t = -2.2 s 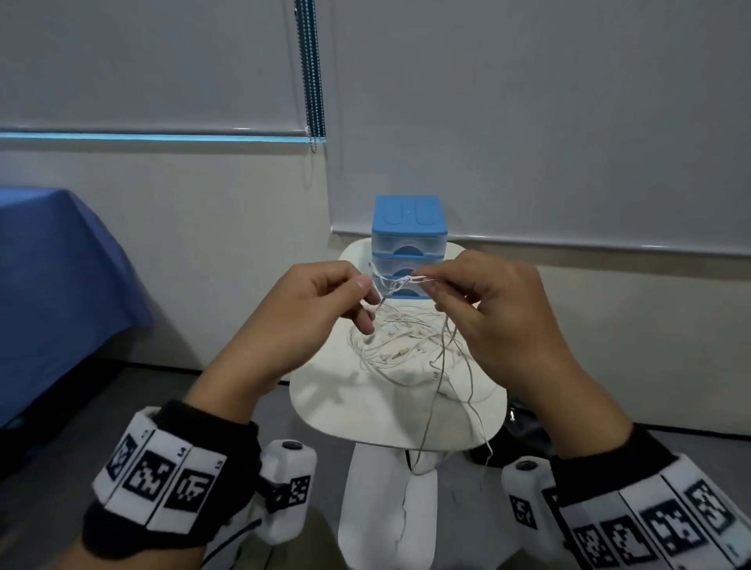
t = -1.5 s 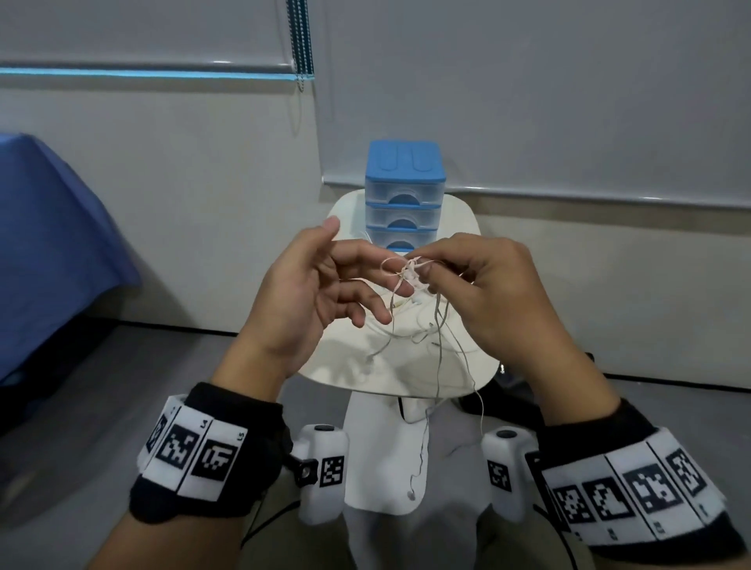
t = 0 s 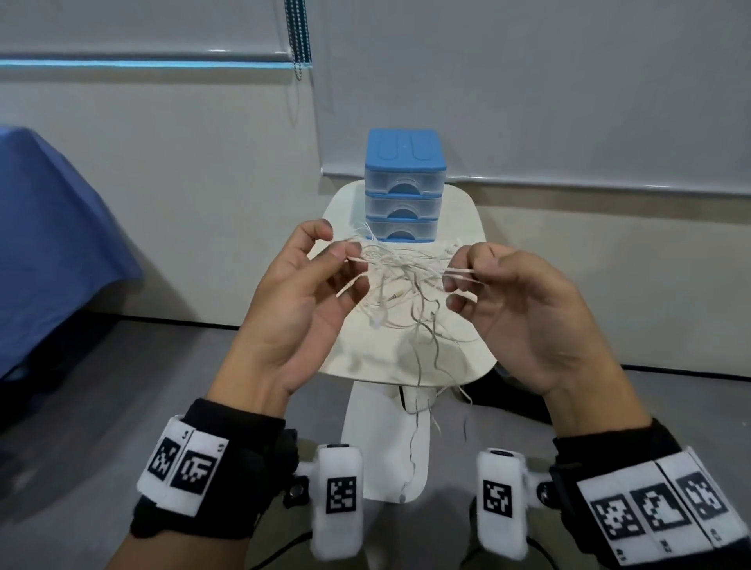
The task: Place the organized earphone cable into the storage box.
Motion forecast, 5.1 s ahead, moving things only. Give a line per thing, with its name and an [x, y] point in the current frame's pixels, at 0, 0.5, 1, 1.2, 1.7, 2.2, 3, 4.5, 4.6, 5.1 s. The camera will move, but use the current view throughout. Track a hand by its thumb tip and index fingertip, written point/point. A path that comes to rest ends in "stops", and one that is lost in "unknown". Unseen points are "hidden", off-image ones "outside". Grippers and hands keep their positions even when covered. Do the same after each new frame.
white wired earphones: [408, 269] [400, 282] [387, 316] [371, 321] [370, 315] [362, 314] [402, 268] [477, 166] [481, 174] [481, 218]
left hand: [348, 253]/[331, 236] [385, 292]/[384, 282] [362, 291]/[388, 293] [351, 275]/[377, 288] [330, 215]/[393, 271] [326, 182]/[398, 240] [387, 276]/[390, 236] [202, 206]/[216, 207] [190, 205]/[201, 201] [140, 202]/[140, 195]
right hand: [474, 274]/[490, 285] [483, 222]/[454, 226] [458, 284]/[468, 300] [513, 244]/[529, 265] [414, 313]/[419, 338] [360, 334]/[367, 342] [406, 277]/[417, 294] outside outside [730, 128]/[710, 121]

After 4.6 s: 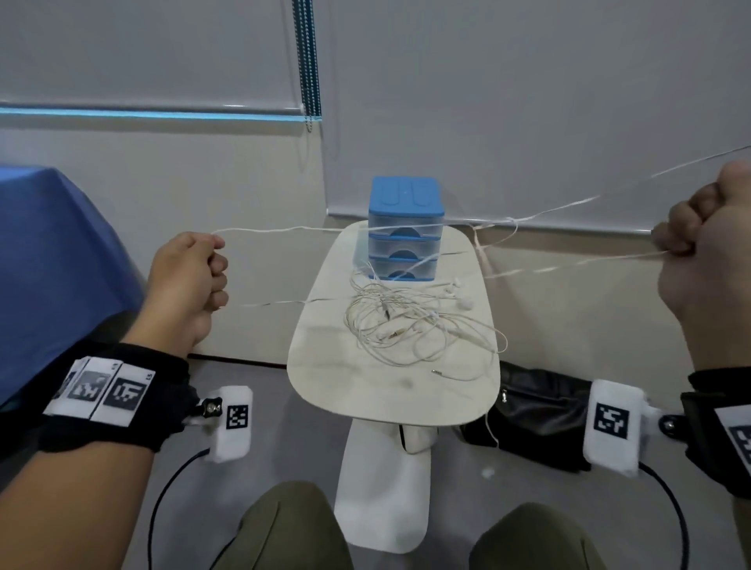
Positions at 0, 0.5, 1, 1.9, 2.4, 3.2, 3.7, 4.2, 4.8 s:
white wired earphones: [475, 226] [476, 265] [335, 266] [426, 233] [411, 206] [391, 229] [434, 222] [426, 204] [405, 232]
left hand: [207, 248]/[217, 245] [162, 245]/[162, 240] [263, 137]/[268, 150] [325, 214]/[328, 264] [299, 206]/[295, 254] [364, 192]/[373, 213] [343, 278]/[344, 300] [366, 182]/[396, 192] [406, 376]/[418, 363]
right hand: [727, 170]/[734, 175] [696, 191]/[680, 181] [530, 302]/[533, 277] [472, 239]/[494, 273] [523, 218]/[559, 226] [445, 318]/[442, 294] [533, 193]/[546, 228] [402, 314]/[402, 304] [670, 65]/[616, 91]

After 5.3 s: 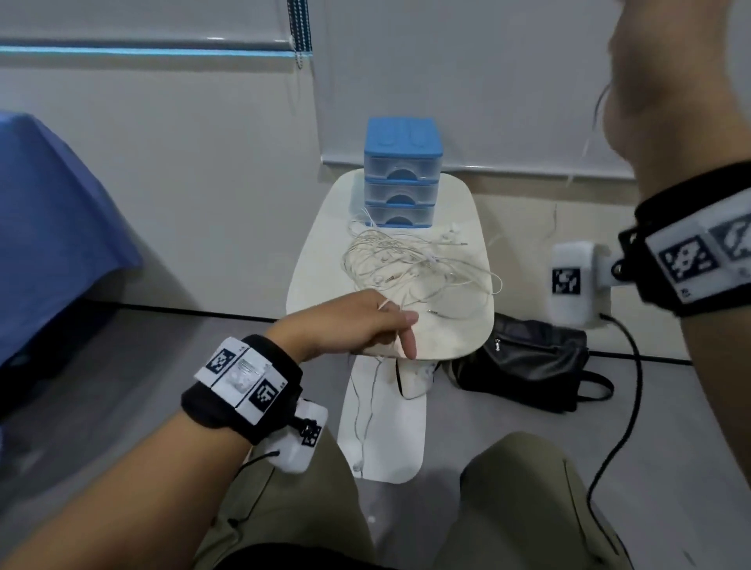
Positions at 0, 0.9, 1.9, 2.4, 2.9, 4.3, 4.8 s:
white wired earphones: [405, 288] [386, 285] [459, 257] [419, 376] [428, 288] [403, 289] [400, 282]
left hand: [416, 314]/[409, 354] [389, 254]/[398, 276] [374, 347]/[372, 350] [377, 333]/[376, 345] [405, 369]/[406, 353] [407, 269]/[383, 306] [387, 274]/[395, 264]
right hand: [569, 4]/[583, 22] [393, 296]/[399, 303] [615, 106]/[590, 126] [575, 134]/[556, 164] [489, 146]/[482, 173] [386, 317]/[382, 317] [414, 267]/[418, 270]

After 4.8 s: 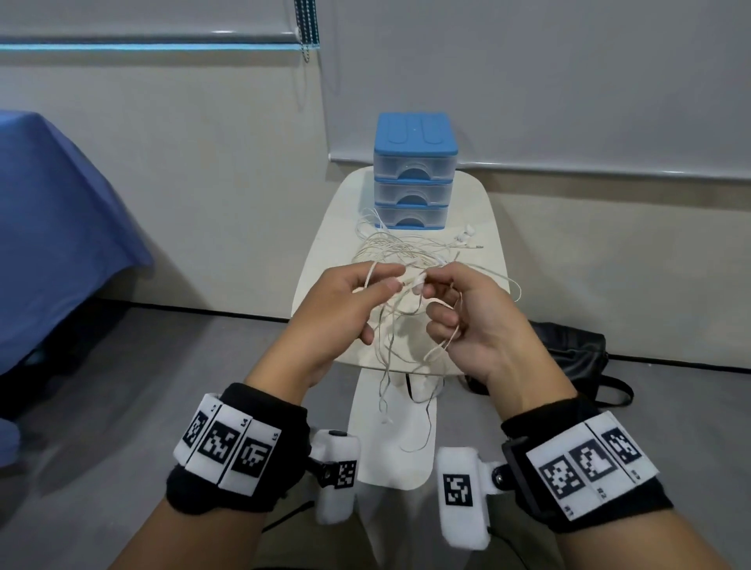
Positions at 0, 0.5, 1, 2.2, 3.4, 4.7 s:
white wired earphones: [411, 294] [403, 301] [400, 287] [391, 368] [391, 243] [420, 174]
left hand: [397, 285]/[406, 274] [396, 298]/[393, 302] [408, 291]/[403, 309] [323, 234]/[349, 253] [420, 213]/[441, 255] [474, 16]/[418, 81]
right hand: [427, 277]/[431, 281] [406, 290]/[414, 288] [403, 269]/[417, 275] [453, 324]/[457, 345] [481, 151]/[461, 130] [403, 171]/[393, 166]

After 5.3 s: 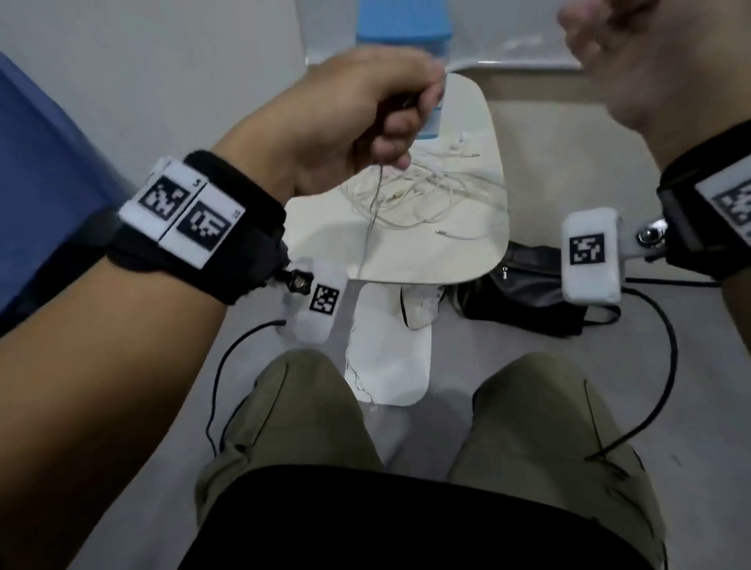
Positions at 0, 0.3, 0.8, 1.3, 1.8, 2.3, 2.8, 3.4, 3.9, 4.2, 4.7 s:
white wired earphones: [405, 118] [386, 64] [462, 127] [434, 90] [420, 127] [406, 141] [397, 61] [401, 76] [420, 24] [434, 66] [374, 65]
left hand: [433, 79]/[423, 113] [358, 47]/[340, 85] [462, 92]/[449, 143] [373, 99]/[356, 136] [399, 122]/[401, 160] [408, 131]/[416, 177] [383, 52]/[405, 87] [396, 99]/[401, 127] [412, 51]/[415, 87] [429, 62]/[448, 105] [374, 12]/[403, 11]
right hand: [623, 17]/[619, 16] [638, 168]/[615, 163] [492, 140]/[473, 153] [557, 87]/[554, 135] [419, 160]/[405, 170] [428, 86]/[434, 124] [422, 59]/[422, 91] [421, 20]/[418, 50] outside outside/[468, 5] [402, 119]/[412, 147]

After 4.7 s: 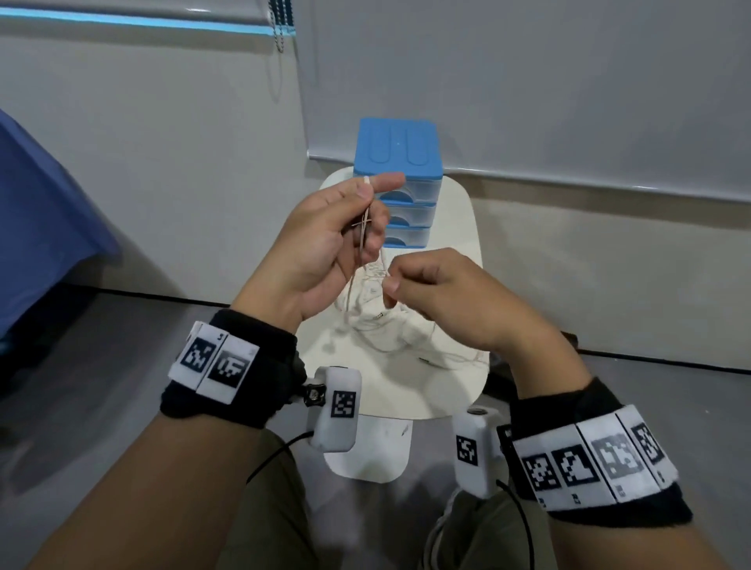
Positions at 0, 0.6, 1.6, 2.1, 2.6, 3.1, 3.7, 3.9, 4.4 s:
white wired earphones: [364, 235] [392, 231] [389, 217] [369, 194] [357, 210] [367, 249] [410, 247] [426, 249] [397, 244]
left hand: [367, 191]/[394, 188] [397, 206]/[424, 229] [387, 195]/[415, 219] [366, 152]/[388, 138] [365, 159]/[400, 150] [399, 127]/[404, 251] [413, 219]/[408, 224] [416, 220]/[415, 225] [388, 215]/[387, 225]
right hand: [388, 284]/[396, 311] [412, 218]/[410, 247] [414, 203]/[424, 234] [374, 261]/[394, 295] [408, 228]/[428, 257] [384, 250]/[376, 247] [429, 223]/[428, 239] [423, 232]/[413, 232] [393, 247]/[411, 204]

